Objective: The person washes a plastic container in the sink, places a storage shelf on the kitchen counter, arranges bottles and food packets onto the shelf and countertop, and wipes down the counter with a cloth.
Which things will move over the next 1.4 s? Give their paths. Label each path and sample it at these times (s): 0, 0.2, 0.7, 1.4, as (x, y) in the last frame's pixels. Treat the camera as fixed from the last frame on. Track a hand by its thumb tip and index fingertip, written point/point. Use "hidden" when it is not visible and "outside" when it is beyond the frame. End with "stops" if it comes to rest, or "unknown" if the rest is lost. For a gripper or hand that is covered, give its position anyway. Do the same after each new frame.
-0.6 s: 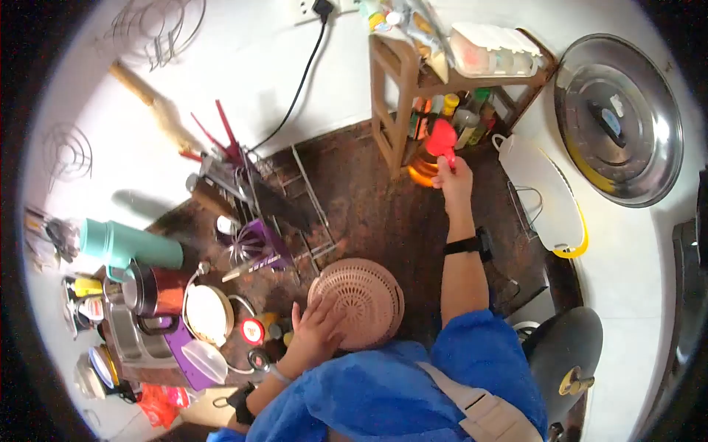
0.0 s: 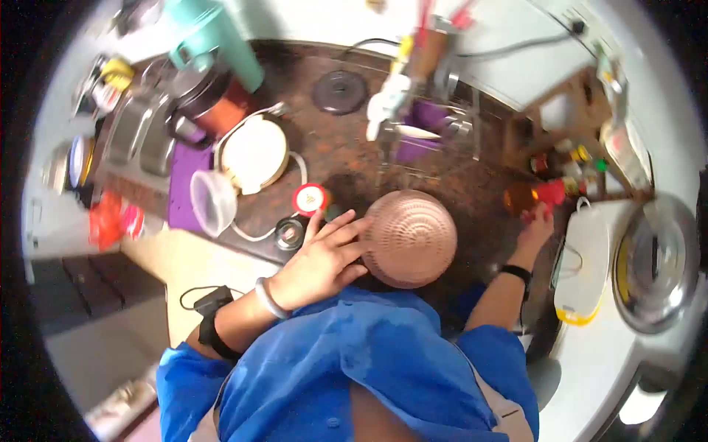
oil bottle with red cap: (531, 197) (531, 197) (429, 212) hidden
left hand: (358, 273)/(372, 245) (302, 277)/(308, 247) (180, 262)/(180, 240) unknown
right hand: (544, 201)/(540, 203) (536, 201)/(538, 202) (644, 222)/(666, 217) (73, 267)/(61, 258)

